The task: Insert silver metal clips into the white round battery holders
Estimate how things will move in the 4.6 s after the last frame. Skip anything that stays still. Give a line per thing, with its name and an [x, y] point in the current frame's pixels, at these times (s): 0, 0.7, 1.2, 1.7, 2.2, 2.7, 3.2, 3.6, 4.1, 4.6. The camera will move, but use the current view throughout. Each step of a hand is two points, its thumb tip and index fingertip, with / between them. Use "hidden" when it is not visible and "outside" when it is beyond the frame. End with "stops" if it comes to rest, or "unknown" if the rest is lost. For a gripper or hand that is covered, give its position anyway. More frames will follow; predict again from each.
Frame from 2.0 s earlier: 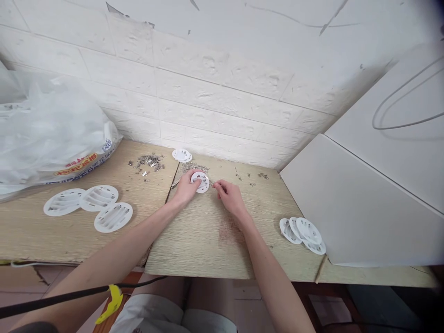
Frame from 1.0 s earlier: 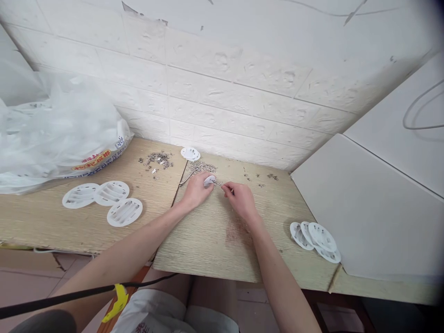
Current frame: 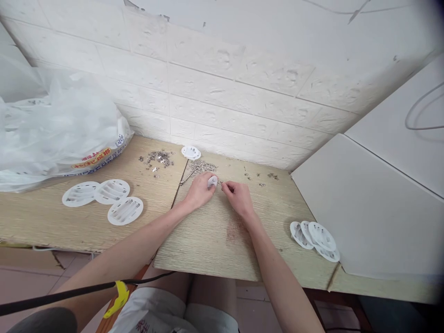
white round battery holder: [212, 182] [211, 189] [214, 191] [214, 191] [214, 190] [217, 188] [223, 187] [224, 187] [223, 187] [217, 181]
small thin screwdriver: [225, 185] [230, 185] [232, 183] [234, 189] [235, 190] [230, 183] [234, 183] [232, 183] [234, 184] [229, 185]
left hand: [213, 184]/[218, 179] [220, 180]/[220, 183] [225, 182]/[222, 183] [225, 181]/[222, 183] [224, 180]/[221, 182] [222, 187]/[220, 177] [229, 189]/[231, 177] [230, 191]/[231, 176] [230, 191]/[231, 178] [219, 171]/[225, 177]
right hand: [224, 184]/[226, 195] [223, 182]/[223, 188] [226, 179]/[224, 184] [226, 179]/[226, 187] [227, 178]/[226, 187] [225, 181]/[225, 186] [229, 182]/[228, 186] [229, 183]/[229, 187] [229, 183]/[226, 188] [228, 182]/[222, 186]

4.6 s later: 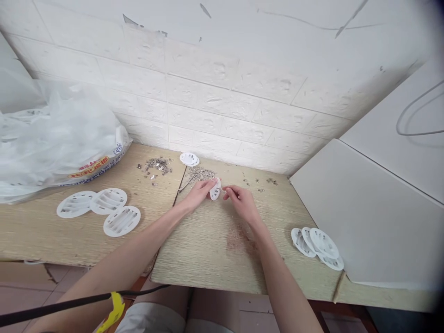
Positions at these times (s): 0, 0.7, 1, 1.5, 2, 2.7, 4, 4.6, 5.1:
small thin screwdriver: [228, 191] [225, 193] [226, 193] [226, 193] [226, 194] [224, 194] [236, 199] [233, 200] [224, 193]
left hand: [217, 179]/[224, 183] [217, 177]/[223, 182] [217, 178]/[223, 182] [218, 177]/[224, 183] [221, 183]/[220, 196] [221, 183]/[215, 197] [222, 184]/[215, 198] [223, 186]/[217, 198] [218, 180]/[218, 193]
right hand: [227, 189]/[221, 193] [225, 193]/[219, 193] [226, 192]/[219, 193] [226, 192]/[219, 193] [225, 193]/[220, 199] [223, 193]/[217, 197] [224, 195]/[218, 200] [221, 194]/[214, 200] [225, 193]/[219, 197]

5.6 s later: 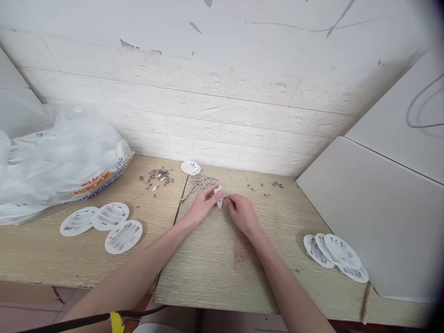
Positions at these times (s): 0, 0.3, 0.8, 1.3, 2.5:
white round battery holder: [219, 196] [223, 193] [222, 196] [220, 197] [215, 239]
small thin screwdriver: [228, 200] [237, 196] [239, 195] [237, 205] [241, 200]
left hand: [223, 190]/[224, 188] [226, 195]/[224, 184] [221, 197]/[221, 192] [216, 195]/[219, 194] [212, 233]/[213, 231]
right hand: [229, 199]/[223, 204] [231, 192]/[228, 193] [232, 193]/[229, 195] [229, 200]/[223, 196] [234, 193]/[230, 197]

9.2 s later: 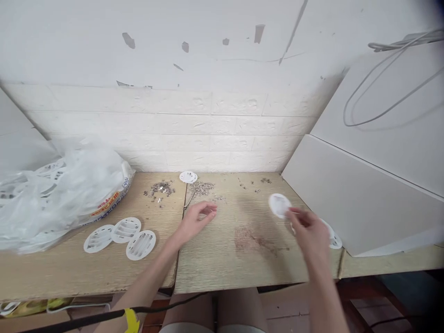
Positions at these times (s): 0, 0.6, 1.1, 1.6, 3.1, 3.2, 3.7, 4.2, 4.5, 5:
white round battery holder: [280, 205] [318, 221] stops
white round battery holder: [141, 244] [140, 242] [140, 243] [184, 212] [207, 199] stops
small thin screwdriver: hidden [344, 228] [343, 231] hidden [229, 192] [229, 192] [224, 195] [221, 197] [216, 201] [231, 191]
left hand: [215, 212]/[218, 209] [157, 242]/[160, 229] [154, 245]/[155, 229] [193, 211]/[194, 200] [211, 198]/[204, 195] [212, 199]/[205, 193] [210, 199]/[209, 199] [207, 199]/[210, 200] stops
right hand: [287, 212]/[289, 211] [330, 229]/[329, 231] [328, 229]/[328, 230] unknown

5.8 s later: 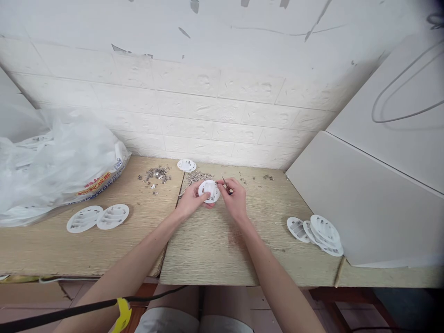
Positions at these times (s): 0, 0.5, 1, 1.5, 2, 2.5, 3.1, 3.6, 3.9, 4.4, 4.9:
white round battery holder: [209, 191] [210, 193] [211, 193] [212, 195] [212, 194] [211, 194] [209, 198] [209, 199] [209, 198] [207, 201] [213, 189]
small thin screwdriver: [226, 186] [225, 186] [224, 188] [223, 189] [222, 190] [222, 188] [220, 191] [219, 191] [219, 188] [218, 188] [225, 191]
left hand: [214, 193]/[214, 183] [216, 193]/[217, 186] [216, 195]/[216, 184] [216, 197]/[217, 187] [216, 196]/[218, 186] [216, 194]/[216, 185] [214, 191]/[214, 191] [212, 189]/[212, 190] [213, 190]/[214, 189] [210, 196]/[212, 193] [214, 188]/[216, 179]
right hand: [221, 185]/[216, 184] [219, 185]/[215, 184] [220, 187]/[216, 187] [220, 188]/[215, 188] [220, 188]/[215, 186] [220, 188]/[217, 188] [216, 191]/[215, 193] [214, 190]/[212, 192] [213, 190]/[214, 191] [213, 194]/[214, 191] [218, 185]/[222, 186]

